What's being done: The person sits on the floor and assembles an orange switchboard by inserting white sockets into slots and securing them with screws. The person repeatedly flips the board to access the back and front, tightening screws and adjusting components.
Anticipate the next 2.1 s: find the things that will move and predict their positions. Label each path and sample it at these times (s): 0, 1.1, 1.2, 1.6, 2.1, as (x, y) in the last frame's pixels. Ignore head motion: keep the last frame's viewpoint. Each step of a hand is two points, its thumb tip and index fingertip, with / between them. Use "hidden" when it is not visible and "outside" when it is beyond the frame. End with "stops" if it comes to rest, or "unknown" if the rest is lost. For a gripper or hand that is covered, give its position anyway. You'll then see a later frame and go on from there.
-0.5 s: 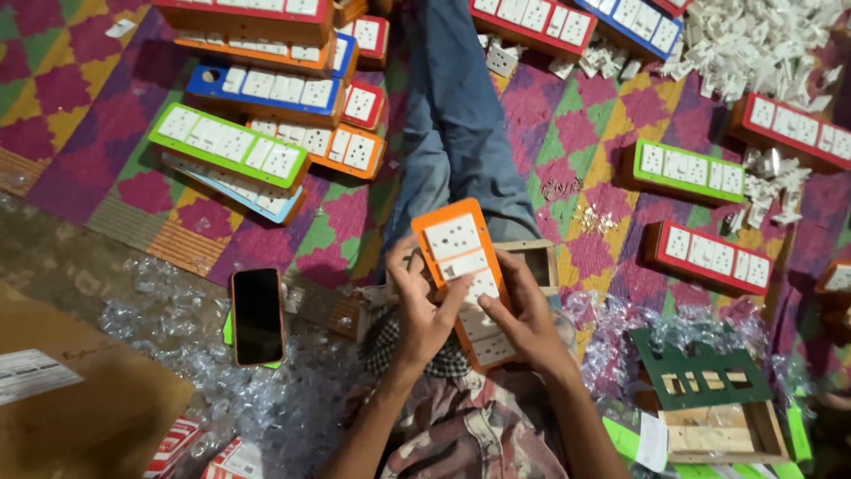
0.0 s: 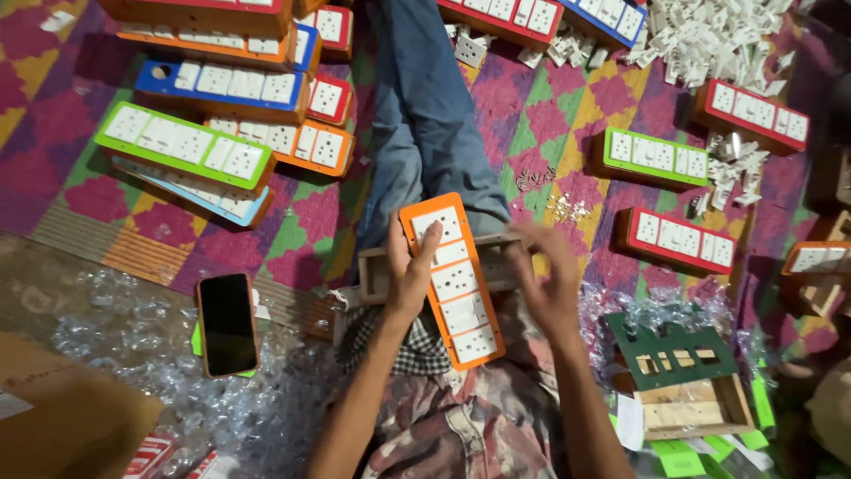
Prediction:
small metal screw: hidden hidden hidden (557, 182) (460, 213)
right hand: (512, 250)/(514, 229) (516, 207)/(524, 205) (519, 211)/(524, 205) (556, 181)/(559, 175) (473, 220)/(468, 210)

